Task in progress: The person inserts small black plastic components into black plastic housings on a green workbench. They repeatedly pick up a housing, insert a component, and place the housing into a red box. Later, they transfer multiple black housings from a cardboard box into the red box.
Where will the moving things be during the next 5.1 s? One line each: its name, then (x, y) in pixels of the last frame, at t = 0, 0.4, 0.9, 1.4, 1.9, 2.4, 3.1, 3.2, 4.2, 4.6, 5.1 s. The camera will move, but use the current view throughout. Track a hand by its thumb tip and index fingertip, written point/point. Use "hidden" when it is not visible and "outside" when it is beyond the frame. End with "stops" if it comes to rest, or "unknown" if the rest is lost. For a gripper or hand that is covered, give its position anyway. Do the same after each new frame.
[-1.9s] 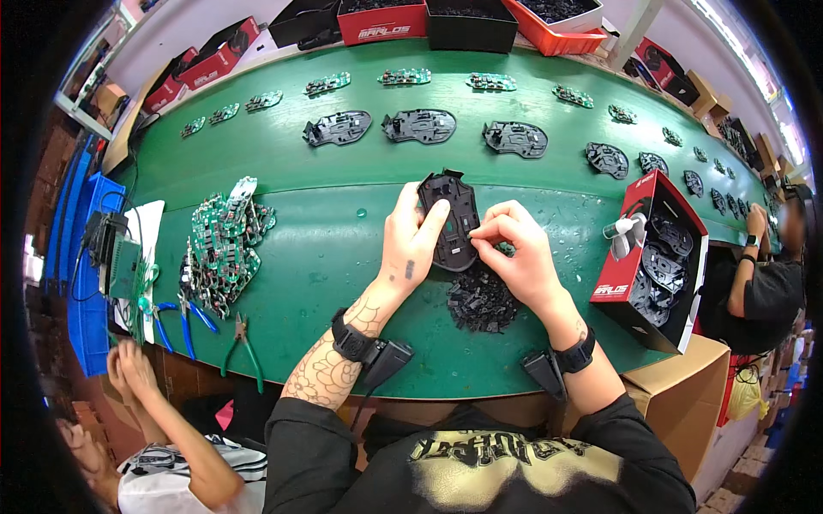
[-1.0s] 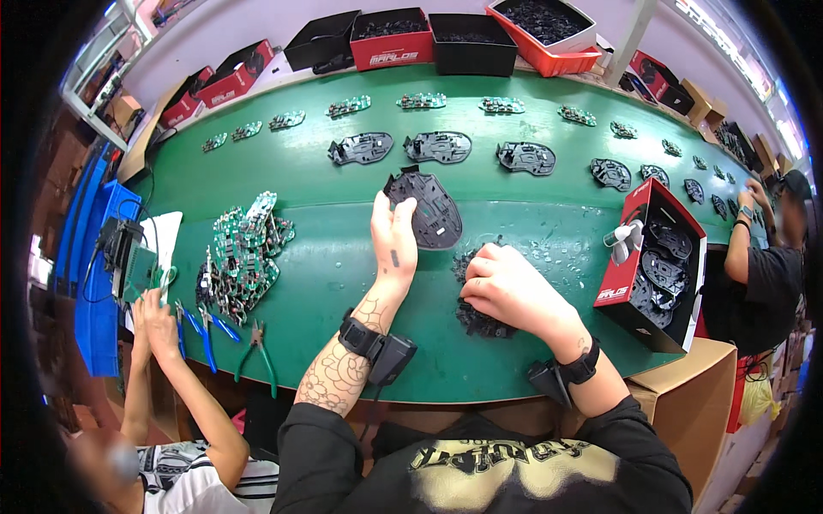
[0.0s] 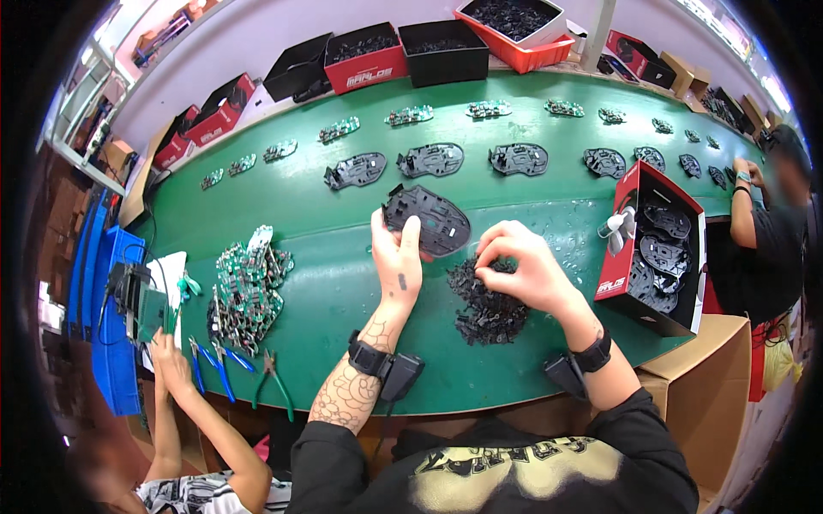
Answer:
black plastic mouse housing: (428, 221) (470, 242) (483, 247) (313, 153) (283, 183) (309, 175) stops
black plastic mouse housing: hidden hidden hidden hidden hidden (673, 257) (658, 256) (659, 257) (457, 222) (449, 227) (445, 225)
left hand: (414, 216)/(404, 205) (458, 238)/(447, 215) (469, 238)/(450, 195) (294, 155)/(281, 154) (270, 182)/(255, 188) (650, 273)/(644, 248) (625, 285)/(636, 257) (624, 287)/(640, 254) (440, 258)/(451, 258) (443, 240)/(438, 217) (444, 241)/(434, 215)
right hand: (484, 276)/(488, 269) (491, 242)/(492, 235) (496, 235)/(488, 223) (493, 248)/(492, 241) (488, 229)/(488, 222) (481, 232)/(480, 225) (487, 230)/(485, 223) (490, 230)/(488, 224) (478, 245)/(473, 240) (472, 250)/(470, 242) (469, 250)/(467, 241)

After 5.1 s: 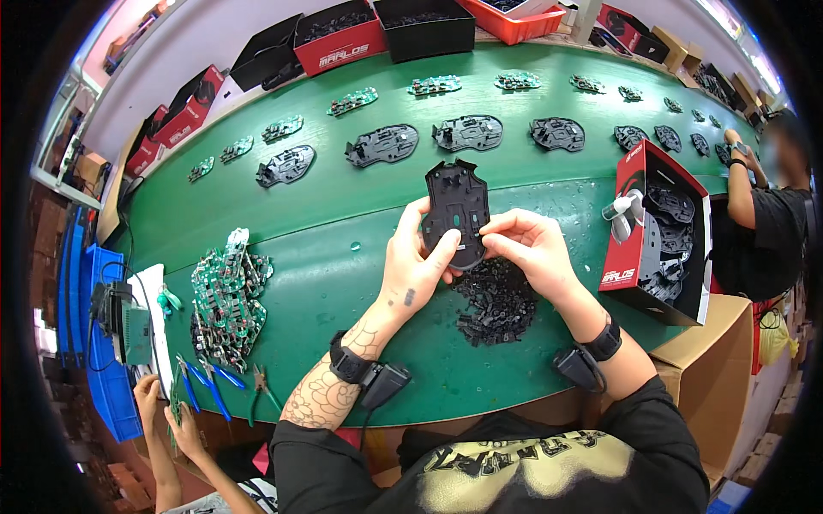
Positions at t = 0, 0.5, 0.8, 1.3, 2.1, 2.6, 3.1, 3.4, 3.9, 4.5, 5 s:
black plastic mouse housing: (458, 215) (456, 216) (461, 218) (451, 234) (411, 218) (451, 246) (449, 248) (449, 243) (247, 191) (258, 191) (258, 191)
black plastic mouse housing: (649, 242) (649, 242) (649, 242) (649, 242) (649, 242) (649, 242) (649, 242) (649, 242) (649, 242) (649, 242) (626, 243)
left hand: (458, 233)/(442, 203) (458, 237)/(440, 204) (463, 240)/(444, 205) (446, 233)/(449, 201) (405, 214)/(388, 184) (443, 247)/(432, 218) (443, 251)/(426, 216) (426, 237)/(414, 204) (230, 191)/(219, 192) (447, 135)/(455, 105) (606, 261)/(636, 251)
right hand: (487, 242)/(482, 231) (483, 243)/(481, 234) (485, 243)/(489, 220) (478, 253)/(474, 215) (462, 260)/(462, 251) (478, 235)/(475, 227) (465, 237)/(457, 220) (464, 231)/(462, 213) (449, 267)/(451, 256) (441, 261)/(445, 258) (434, 277)/(436, 267)

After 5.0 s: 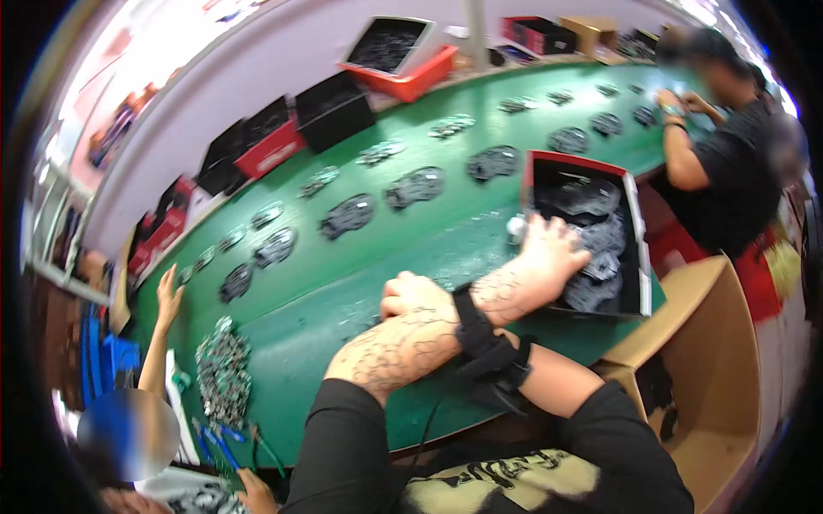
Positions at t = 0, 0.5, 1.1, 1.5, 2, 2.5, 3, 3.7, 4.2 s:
black plastic mouse housing: (561, 249) (511, 210) (341, 309) (342, 322) (346, 329) (310, 310) (322, 315) (339, 324) (343, 326)
left hand: (549, 272)/(579, 253) (481, 207)/(459, 130) (332, 295)/(340, 282) (345, 302)/(344, 295) (351, 308)/(348, 300) (297, 295)/(300, 290) (316, 307)/(311, 290) (344, 318)/(334, 292) (348, 319)/(332, 287)
right hand: (389, 328)/(389, 318) (392, 292)/(395, 282) (393, 304)/(386, 298) (387, 326)/(376, 320) (384, 332)/(383, 323) (388, 368)/(389, 359) (376, 306)/(370, 296) (371, 314)/(367, 306) (368, 314)/(363, 299)

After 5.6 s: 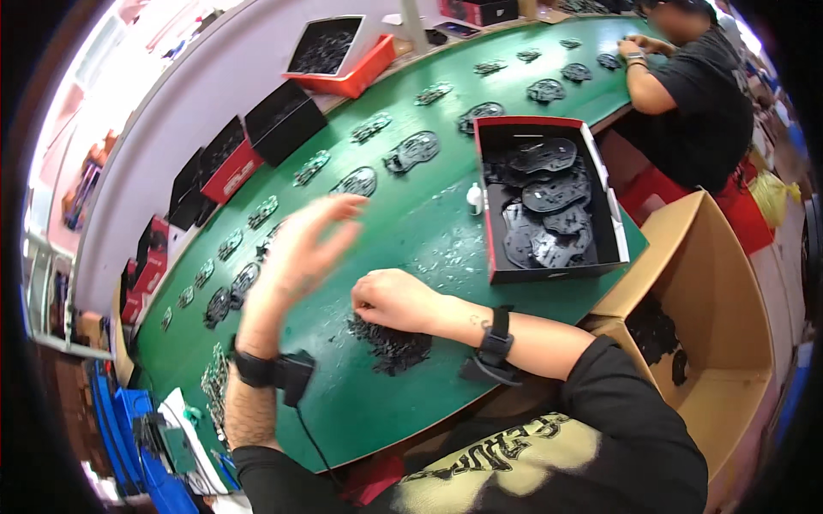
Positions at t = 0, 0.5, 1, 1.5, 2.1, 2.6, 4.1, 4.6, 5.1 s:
black plastic mouse housing: (556, 194) (562, 194) (558, 185) (323, 273) (314, 312) (326, 313) (330, 316) (331, 316) (190, 298)
left hand: (350, 229)/(352, 201) (568, 259)/(539, 213) (549, 222)/(546, 204) (318, 260)/(302, 234) (310, 294)/(311, 280) (322, 298)/(322, 286) (331, 312)/(308, 293) (324, 311)/(304, 289) (200, 294)/(195, 296)
right hand: (365, 307)/(363, 299) (365, 313)/(350, 306) (359, 309)/(350, 307) (358, 284)/(355, 275) (359, 319)/(353, 311) (361, 319)/(355, 311) (353, 307)/(351, 297) (350, 300)/(344, 285) (366, 300)/(364, 288)

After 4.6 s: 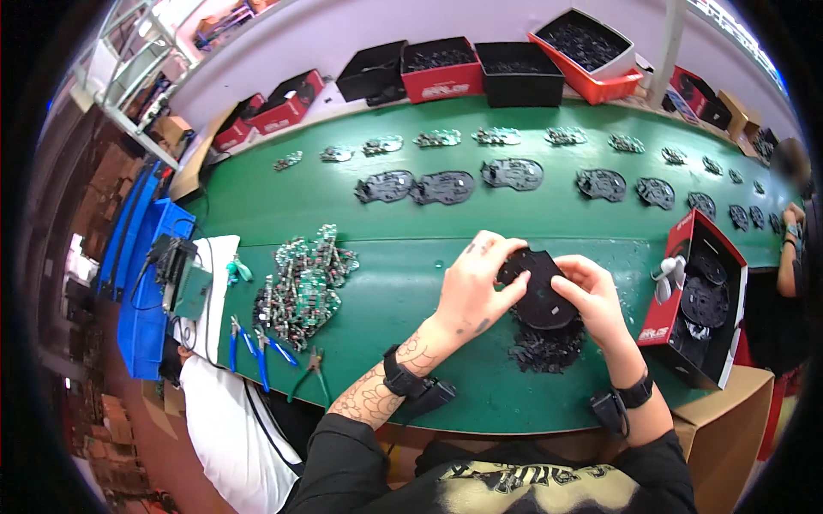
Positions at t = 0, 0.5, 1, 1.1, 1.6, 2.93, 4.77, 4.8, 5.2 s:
black plastic mouse housing: (538, 288) (354, 163) (347, 193) (361, 193) stops
black plastic mouse housing: (703, 301) (703, 301) (703, 301) (703, 301) (704, 302) (512, 274) (504, 277) stops
left hand: (524, 277)/(519, 244) (342, 168)/(331, 166) (314, 182)/(295, 183) (348, 154)/(328, 140) (694, 311)/(691, 288) (502, 272)/(506, 254) (499, 275)/(494, 260) stops
right hand: (552, 283)/(548, 265) (550, 291)/(553, 279) (538, 297)/(540, 294) (535, 297)/(536, 294) (523, 300)/(525, 295) (550, 297)/(547, 286) (531, 298)/(532, 291) (530, 298)/(531, 291) (521, 297)/(526, 289)

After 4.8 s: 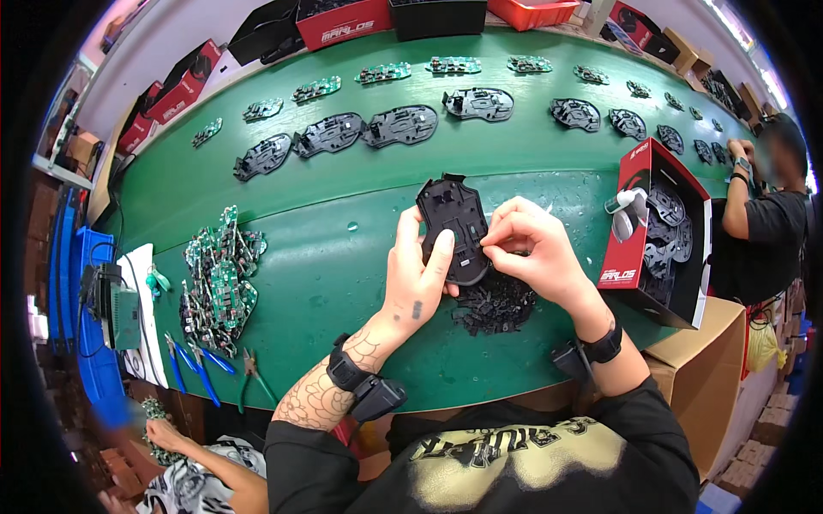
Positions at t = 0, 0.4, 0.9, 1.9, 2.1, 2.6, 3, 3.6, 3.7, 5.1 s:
black plastic mouse housing: (454, 231) (449, 235) (442, 230) (401, 214) (394, 213) (396, 217) (394, 228) (377, 227) (377, 229) (387, 260)
left hand: (448, 232)/(438, 212) (444, 234)/(434, 213) (451, 246)/(427, 212) (425, 231)/(400, 198) (401, 224)/(392, 197) (400, 229)/(391, 197) (403, 237)/(390, 218) (390, 234)/(383, 220) (391, 235)/(388, 225) (401, 267)/(382, 213)
right hand: (490, 253)/(490, 245) (479, 253)/(483, 242) (478, 253)/(476, 238) (464, 260)/(473, 254) (460, 286)/(474, 279) (451, 290)/(456, 281) (448, 276)/(455, 269) (448, 271)/(451, 264) (447, 271)/(450, 265) (410, 249)/(404, 229)

